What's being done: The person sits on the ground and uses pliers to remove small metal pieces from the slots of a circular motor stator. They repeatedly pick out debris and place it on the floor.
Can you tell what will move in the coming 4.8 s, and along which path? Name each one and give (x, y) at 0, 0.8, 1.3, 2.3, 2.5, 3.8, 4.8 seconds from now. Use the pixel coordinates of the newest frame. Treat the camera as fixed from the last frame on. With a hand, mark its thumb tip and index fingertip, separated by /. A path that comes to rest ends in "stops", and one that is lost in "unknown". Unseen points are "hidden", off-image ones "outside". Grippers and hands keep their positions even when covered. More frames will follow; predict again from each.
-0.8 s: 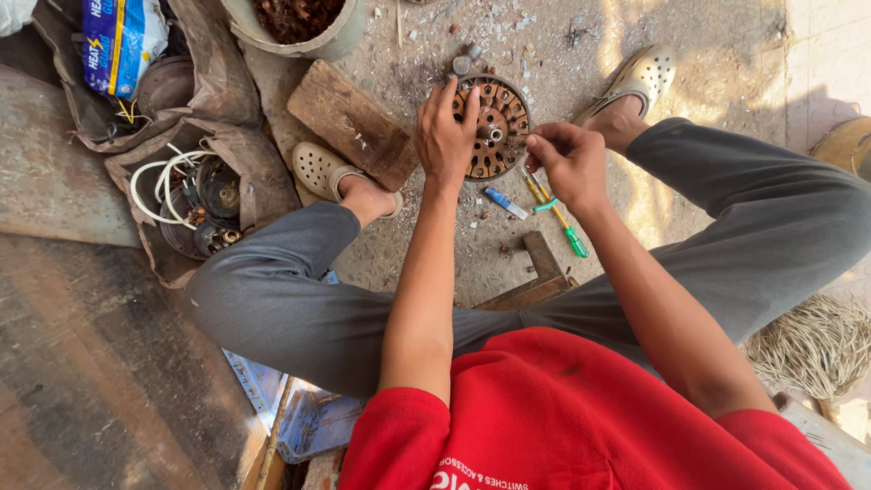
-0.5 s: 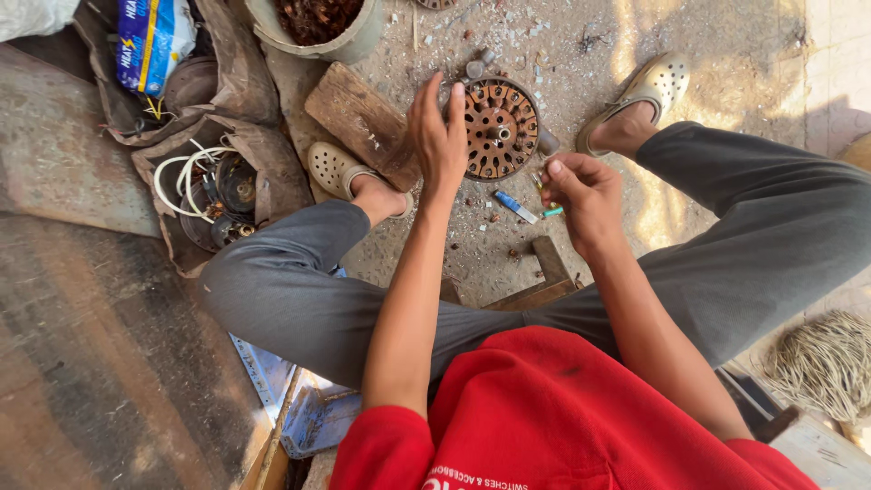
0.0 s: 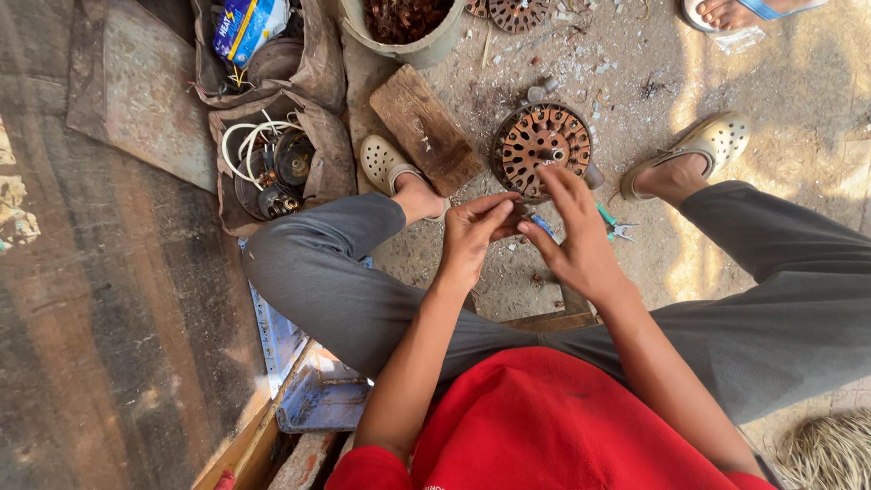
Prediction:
left hand: (506, 202)/(516, 191) (494, 156)/(491, 144) (495, 148)/(495, 137) (502, 151)/(501, 138) (507, 158)/(508, 146) (549, 184)/(541, 181) (280, 112)/(269, 87)
right hand: (525, 224)/(543, 168) (571, 198)/(576, 170) (542, 207)/(545, 187) (563, 180)/(575, 178) (557, 187)/(570, 184) (576, 215)/(585, 215) (441, 0)/outside

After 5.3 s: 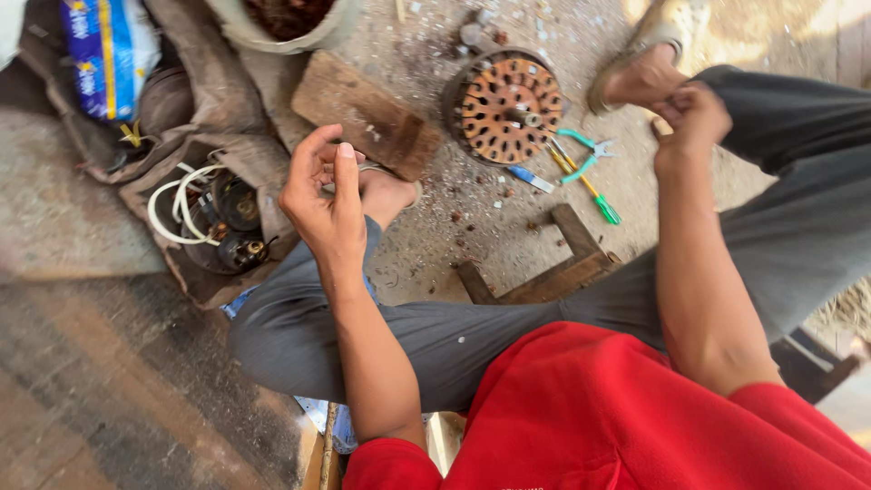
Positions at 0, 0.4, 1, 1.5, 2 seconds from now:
teal-handled pliers: (588, 152) (588, 152) (579, 152) (575, 98) (615, 133)
left hand: (346, 143)/(338, 125) (450, 135)/(440, 110) (495, 163)/(492, 141) (494, 143)/(490, 109) (463, 95)/(430, 68)
right hand: (687, 80)/(685, 80) (572, 149)/(570, 162) (559, 154)/(558, 165) (567, 121)/(552, 107) (616, 160)/(618, 172)

